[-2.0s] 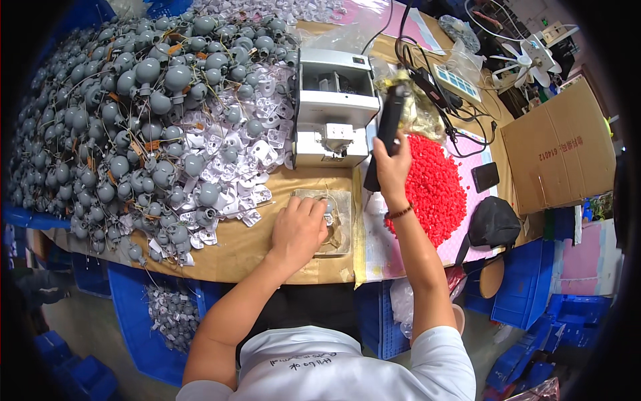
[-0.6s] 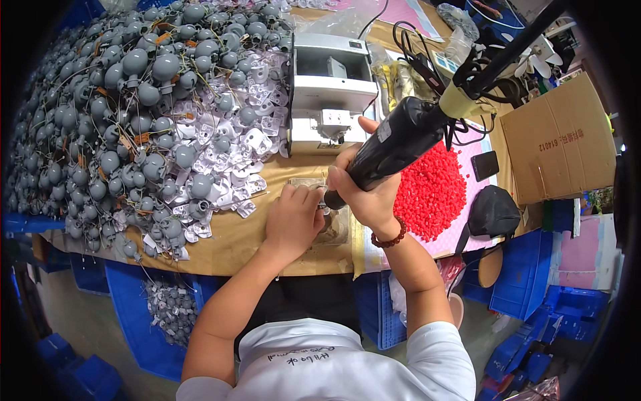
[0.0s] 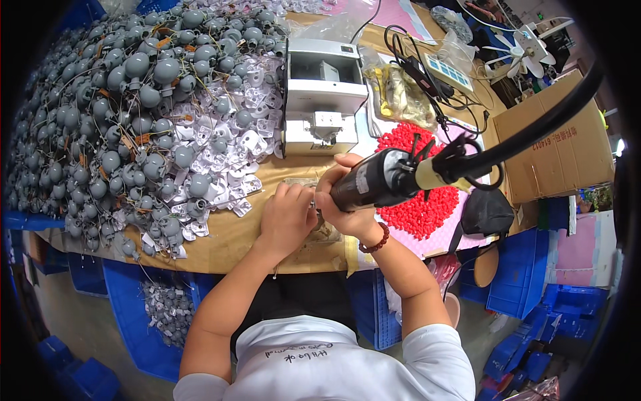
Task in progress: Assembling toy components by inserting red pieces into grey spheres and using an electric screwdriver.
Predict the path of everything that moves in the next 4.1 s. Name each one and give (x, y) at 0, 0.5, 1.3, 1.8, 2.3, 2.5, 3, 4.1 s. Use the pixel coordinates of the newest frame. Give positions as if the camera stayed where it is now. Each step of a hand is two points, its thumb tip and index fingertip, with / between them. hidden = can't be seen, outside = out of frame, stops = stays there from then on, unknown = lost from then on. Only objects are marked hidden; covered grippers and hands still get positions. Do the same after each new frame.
black electric screwdriver: (369, 182) (381, 140) (361, 132) stops
grey toy sphere with cord: (314, 203) (315, 199) (316, 201) (221, 300) hidden hidden hidden hidden
small white plastic plate: hidden hidden hidden hidden hidden hidden (254, 183) (309, 206)
left hand: (308, 212)/(311, 199) (309, 211)/(310, 194) (309, 214)/(310, 197) (222, 300)/(224, 288) (251, 203)/(253, 190) (241, 188)/(242, 181) (247, 186)/(247, 185) (263, 108)/(269, 97)
right hand: (314, 198)/(330, 166) (340, 154)/(359, 126) (318, 179)/(316, 178) (353, 185)/(352, 181) (382, 173)/(380, 168) (382, 173)/(383, 171) (388, 173)/(389, 171) (320, 216)/(315, 208)

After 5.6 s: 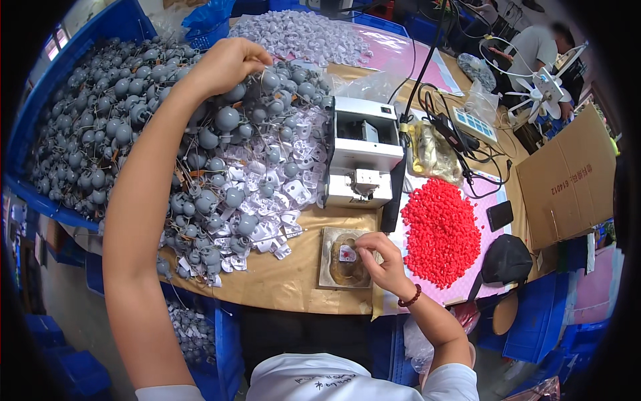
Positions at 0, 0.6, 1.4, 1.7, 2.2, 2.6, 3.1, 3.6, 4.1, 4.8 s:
grey toy sphere with cord: hidden hidden (332, 164) (348, 168) (356, 188) (308, 115) (293, 189) (331, 268) (328, 280) (330, 283)
tangled bunch of grey spheres: (266, 90) (269, 102) (261, 108) (265, 110) (267, 112) (260, 115) (263, 120) (280, 214) stops
left hand: (264, 64)/(267, 59) (269, 84)/(274, 78) (296, 146)/(281, 128) (298, 132)/(292, 126) (287, 106)/(279, 108) (296, 113)/(287, 119) (299, 121)/(293, 131) (341, 277)/(340, 233) (336, 281)/(342, 255) (344, 288)/(339, 271)
right hand: (362, 252)/(358, 246) (362, 241)/(359, 234) (324, 128)/(318, 117) (350, 120)/(340, 107) (309, 140)/(301, 135) (328, 108)/(317, 95) (303, 183)/(297, 175) (350, 270)/(343, 264) (362, 267)/(358, 259) (357, 267)/(346, 252)

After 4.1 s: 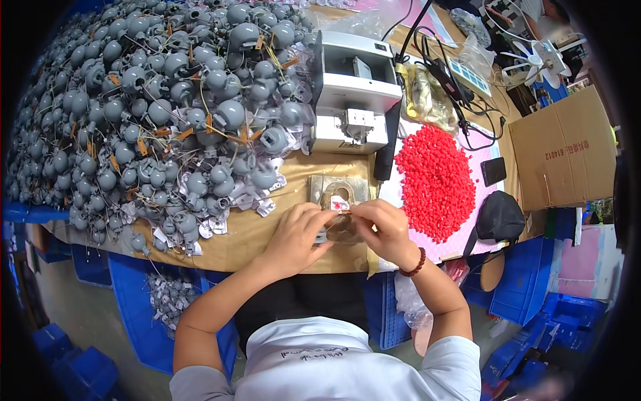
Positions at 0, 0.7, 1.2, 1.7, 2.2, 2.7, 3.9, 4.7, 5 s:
black electric screwdriver: (388, 140) (388, 140) (388, 140) (388, 140) (388, 140) (388, 140) (470, 126) (420, 144) (418, 158)
grey toy sphere with cord: (319, 237) (321, 240) (355, 224) (385, 208) (368, 189) (344, 196) stops
left hand: (328, 238)/(334, 208) (338, 245)/(331, 225) (328, 232)/(338, 207) (329, 228)/(337, 207) (328, 227)/(336, 208) (327, 223)/(333, 213) (336, 212)/(338, 193) stops
right hand: (356, 221)/(353, 212) (350, 221)/(337, 204) (359, 220)/(346, 207) (378, 210)/(377, 197) (370, 199)/(366, 175) (343, 206)/(347, 184) (422, 117)/(455, 93) (360, 164)/(383, 115) (357, 175)/(382, 131)

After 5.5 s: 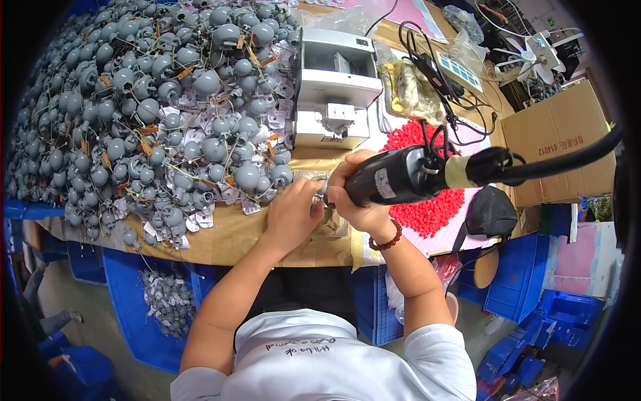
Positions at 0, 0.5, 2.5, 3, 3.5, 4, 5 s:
black electric screwdriver: (386, 178) (394, 131) (370, 131) stops
small white plastic plate: hidden hidden (258, 231) (324, 199) (317, 198) (319, 198) hidden
small red plastic piece: hidden hidden hidden (355, 177) (337, 189) (318, 200) hidden
left hand: (319, 207)/(320, 188) (320, 205)/(315, 183) (261, 238)/(254, 230) (320, 209)/(327, 199) (285, 232)/(277, 205) (294, 223)/(280, 193) (277, 230)/(242, 209)
right hand: (326, 191)/(344, 157) (355, 144)/(370, 116) (386, 168)/(386, 166) (359, 184)/(357, 177) (325, 209)/(322, 203) (324, 206)/(324, 198) (262, 166)/(250, 153)

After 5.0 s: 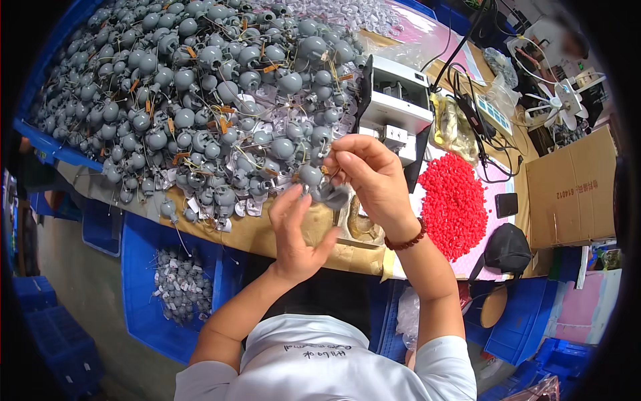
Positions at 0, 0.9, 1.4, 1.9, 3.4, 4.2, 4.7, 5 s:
black electric screwdriver: (418, 155) (418, 155) (418, 155) (418, 155) (418, 155) (418, 155) (489, 133) (443, 99)
grey toy sphere with cord: (335, 196) (343, 237) (347, 239) hidden (371, 201) stops
left hand: (330, 226)/(309, 197) (356, 242)/(354, 225) (355, 242)/(356, 228) (345, 232)/(352, 214) (350, 227)/(360, 213) (363, 215)/(369, 197) stops
right hand: (338, 163)/(328, 150) (383, 227)/(380, 221) (371, 223)/(366, 212) (373, 229)/(367, 213) (371, 211)/(372, 193) (415, 149)/(425, 139) (451, 124)/(470, 106) (412, 92)/(428, 73)

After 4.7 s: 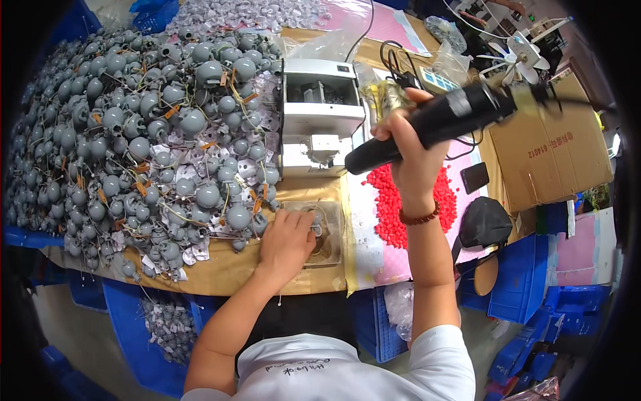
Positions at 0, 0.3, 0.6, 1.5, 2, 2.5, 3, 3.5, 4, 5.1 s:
black electric screwdriver: (431, 125) (367, 94) (394, 109) (373, 172) (374, 179) (372, 188) (362, 214) (364, 192) (362, 148) (362, 148)
left hand: (311, 234)/(312, 216) (312, 234)/(313, 217) (312, 235)/(311, 217) (312, 232)/(312, 215) (312, 233)/(312, 216) (312, 234)/(311, 217) (312, 236)/(309, 218) (313, 235)/(307, 218) (311, 238)/(311, 219) (204, 290)/(204, 276)
right hand: (384, 120)/(406, 92) (330, 94)/(348, 65) (339, 108)/(362, 72) (328, 187)/(346, 139) (328, 199)/(346, 149) (321, 210)/(337, 160) (314, 239)/(319, 208) (322, 221)/(324, 183) (364, 176)/(366, 160) (374, 189)/(369, 184)

